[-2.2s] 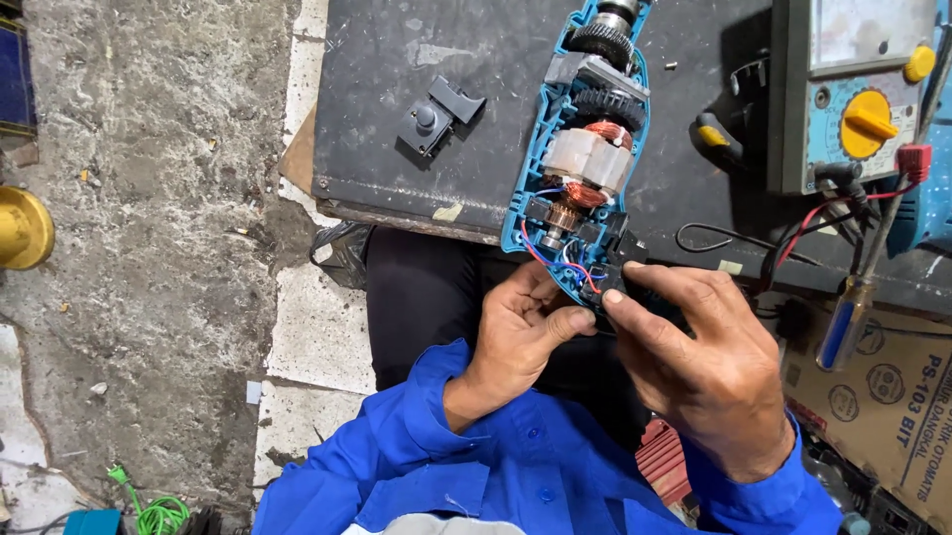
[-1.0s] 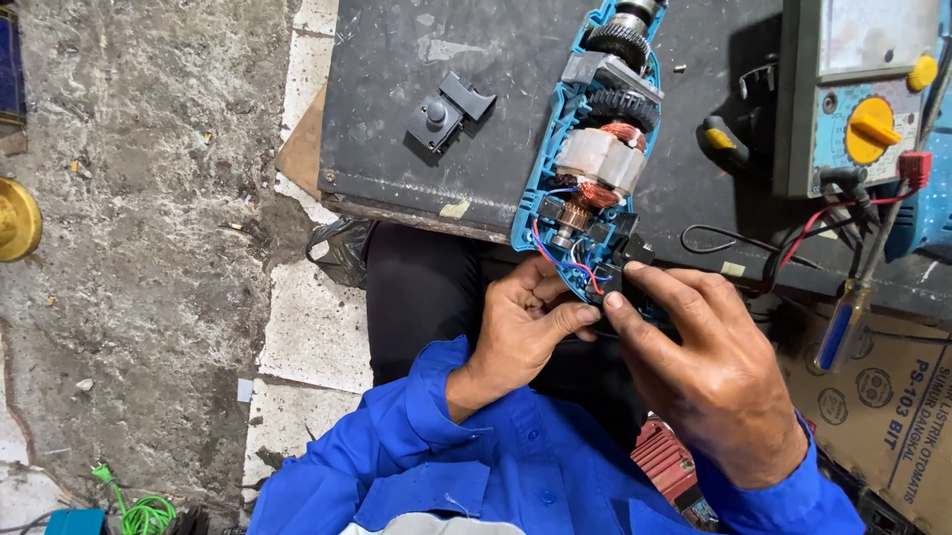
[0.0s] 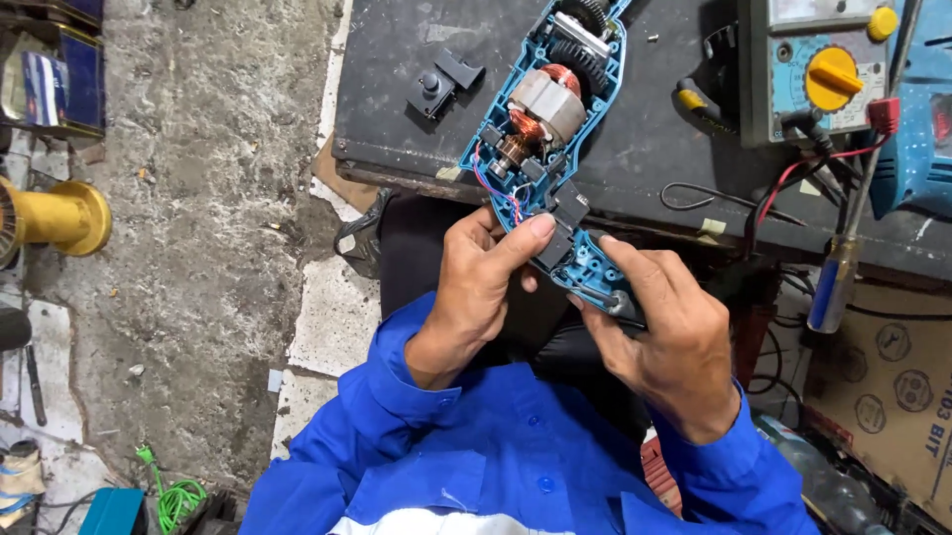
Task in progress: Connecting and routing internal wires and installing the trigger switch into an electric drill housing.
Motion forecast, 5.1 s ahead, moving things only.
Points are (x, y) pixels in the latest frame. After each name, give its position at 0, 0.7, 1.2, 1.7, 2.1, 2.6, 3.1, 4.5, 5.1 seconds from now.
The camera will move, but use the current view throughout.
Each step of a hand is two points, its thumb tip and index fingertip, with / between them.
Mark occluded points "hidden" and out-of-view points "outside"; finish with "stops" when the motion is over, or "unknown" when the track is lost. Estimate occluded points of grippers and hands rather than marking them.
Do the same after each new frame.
left hand: (545, 222)/(543, 226) (547, 228)/(552, 237) (542, 239)/(544, 234) (548, 237)/(546, 234) (548, 238)/(542, 232) (547, 238)/(545, 236) (548, 237)/(548, 239) (515, 235)/(548, 233) (519, 233)/(552, 238)
right hand: (580, 292)/(606, 242) (577, 294)/(601, 248) (554, 297)/(585, 257) (544, 302)/(560, 288) (579, 264)/(556, 270) (579, 281)/(562, 279) (584, 272)/(565, 266) (557, 269)/(567, 249) (559, 279)/(573, 251)

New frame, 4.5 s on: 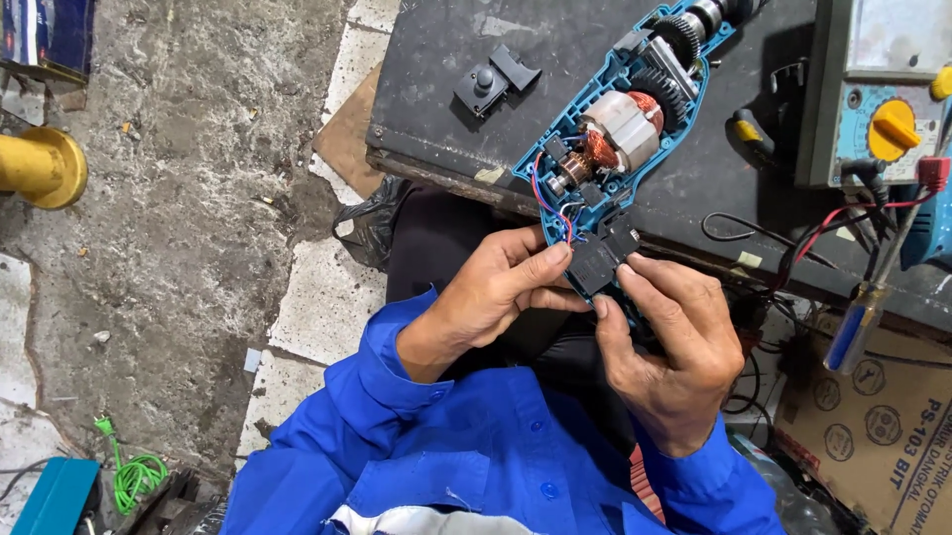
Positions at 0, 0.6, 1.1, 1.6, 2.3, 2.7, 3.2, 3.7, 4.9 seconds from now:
left hand: (563, 251)/(591, 250) (565, 249)/(594, 256) (568, 250)/(596, 258) (596, 259)/(606, 257) (603, 261)/(601, 257) (602, 261)/(600, 261) (601, 262)/(601, 254) (598, 260)/(598, 252) (593, 252)/(599, 237)
right hand: (605, 291)/(622, 273) (605, 301)/(625, 275) (609, 298)/(625, 279) (601, 304)/(626, 270) (598, 324)/(639, 272) (606, 328)/(635, 274) (611, 313)/(630, 274) (604, 315)/(625, 275) (631, 237)/(617, 209)

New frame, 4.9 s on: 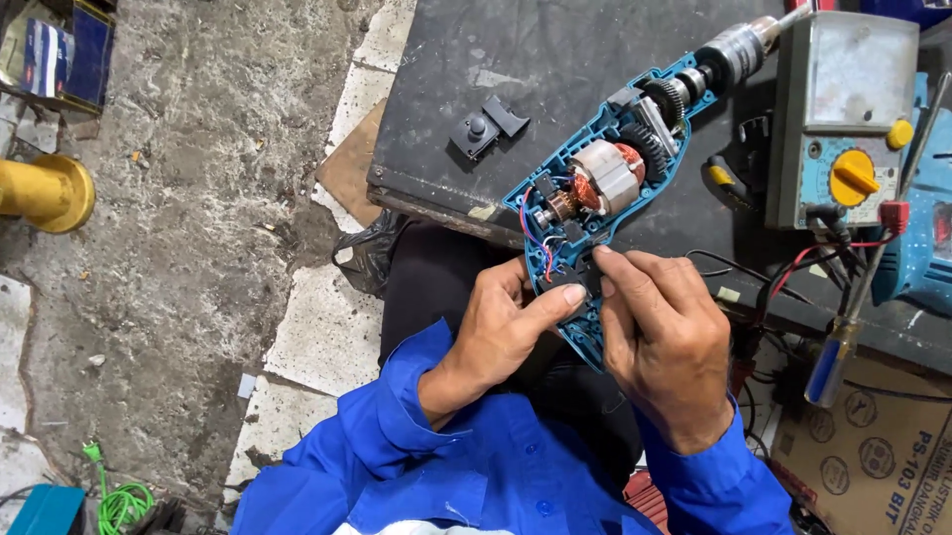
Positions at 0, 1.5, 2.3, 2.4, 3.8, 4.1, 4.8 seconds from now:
left hand: (579, 289)/(586, 274) (575, 290)/(572, 284) (557, 272)/(549, 284) (558, 271)/(549, 285) (575, 291)/(577, 286) (585, 299)/(588, 287) (602, 321)/(598, 289)
right hand: (614, 275)/(601, 249) (621, 234)/(594, 229) (609, 218)/(585, 210) (607, 217)/(584, 210) (572, 329)/(609, 264) (567, 336)/(612, 276) (582, 332)/(599, 299)

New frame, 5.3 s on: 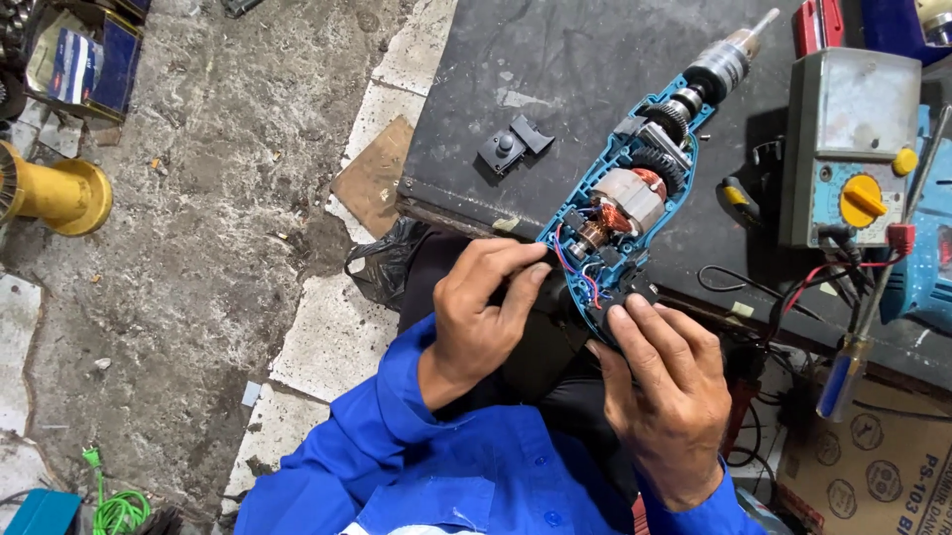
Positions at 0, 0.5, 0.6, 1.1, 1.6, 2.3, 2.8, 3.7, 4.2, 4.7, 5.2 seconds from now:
left hand: (543, 266)/(541, 250) (551, 258)/(563, 244) (551, 257)/(564, 242) (550, 238)/(558, 243) (555, 249)/(570, 258) (560, 257)/(571, 260) (576, 278)/(593, 276) (610, 310)/(632, 317) (621, 329)/(634, 318) (658, 365)/(677, 366) (641, 352)/(648, 351)
right hand: (598, 335)/(612, 312) (600, 333)/(614, 310) (599, 333)/(614, 310) (602, 332)/(616, 311) (602, 332)/(616, 309) (606, 331)/(619, 309) (607, 333)/(620, 310) (697, 405)/(724, 373) (703, 393)/(703, 382) (710, 395)/(704, 381) (711, 398)/(703, 382)

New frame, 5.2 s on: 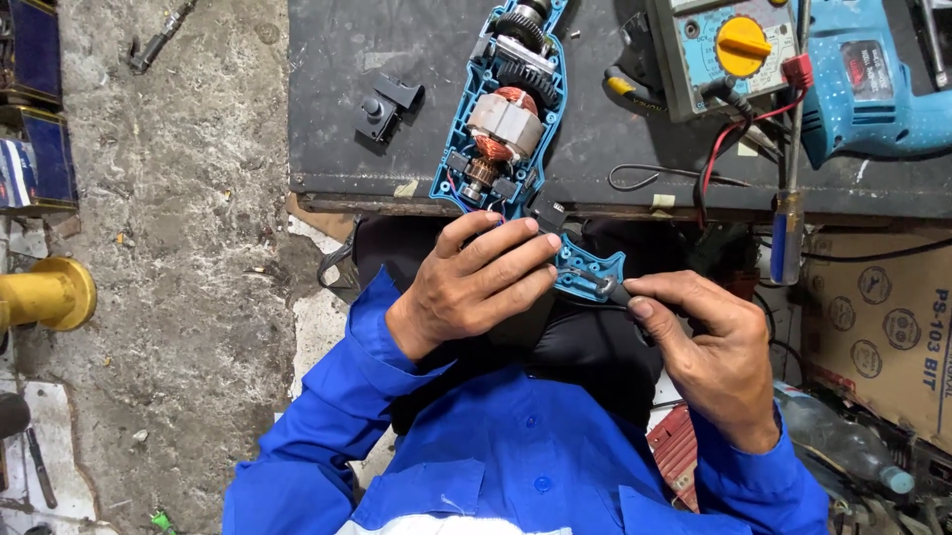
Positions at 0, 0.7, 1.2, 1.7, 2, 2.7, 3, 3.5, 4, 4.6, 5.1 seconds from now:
left hand: (552, 274)/(558, 270) (548, 275)/(546, 279) (552, 270)/(566, 272) (548, 267)/(563, 268) (551, 266)/(562, 270) (527, 275)/(530, 284) (536, 275)/(536, 281) (543, 272)/(549, 282) (539, 269)/(548, 282) (529, 267)/(537, 278) (538, 270)/(545, 277)
right hand: (638, 299)/(626, 285) (633, 296)/(623, 285) (627, 300)/(618, 282) (626, 300)/(617, 282) (621, 302)/(614, 282) (624, 297)/(616, 281) (624, 296)/(617, 280) (625, 295)/(616, 280) (623, 293)/(615, 279) (619, 294)/(615, 280) (608, 303)/(616, 276)

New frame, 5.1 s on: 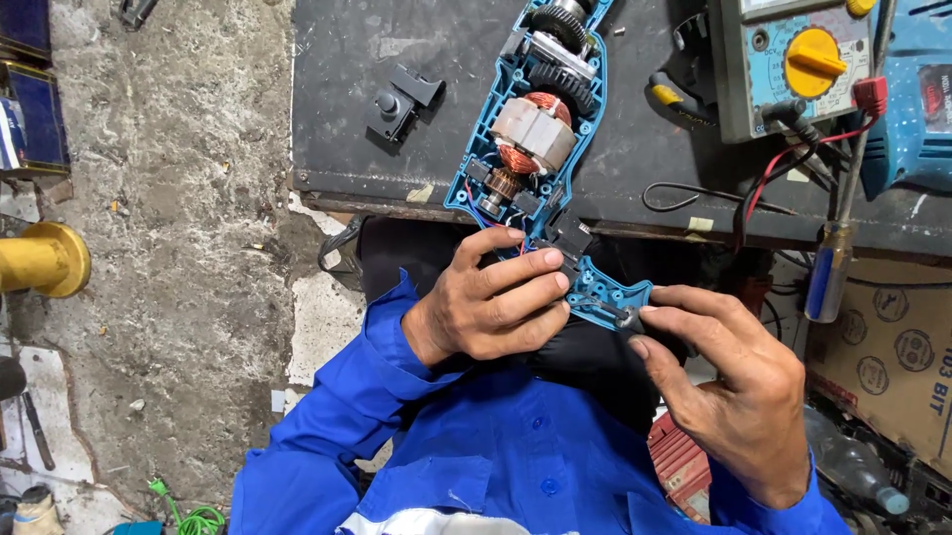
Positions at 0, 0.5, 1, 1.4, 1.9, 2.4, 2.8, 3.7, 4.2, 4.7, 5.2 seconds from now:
left hand: (560, 301)/(568, 309) (560, 301)/(569, 306) (544, 304)/(550, 316) (557, 298)/(568, 309) (556, 296)/(568, 307) (555, 300)/(569, 308) (556, 302)/(569, 306) (556, 297)/(569, 306) (585, 286)/(607, 302) (587, 293)/(600, 303) (583, 293)/(595, 305)
right hand: (634, 341)/(645, 313) (600, 333)/(589, 316) (603, 333)/(582, 313) (594, 341)/(583, 312) (614, 320)/(618, 307) (605, 303)/(615, 306) (605, 302)/(613, 306) (639, 335)/(652, 316) (712, 331)/(674, 309) (690, 367)/(699, 331) (684, 367)/(698, 332)

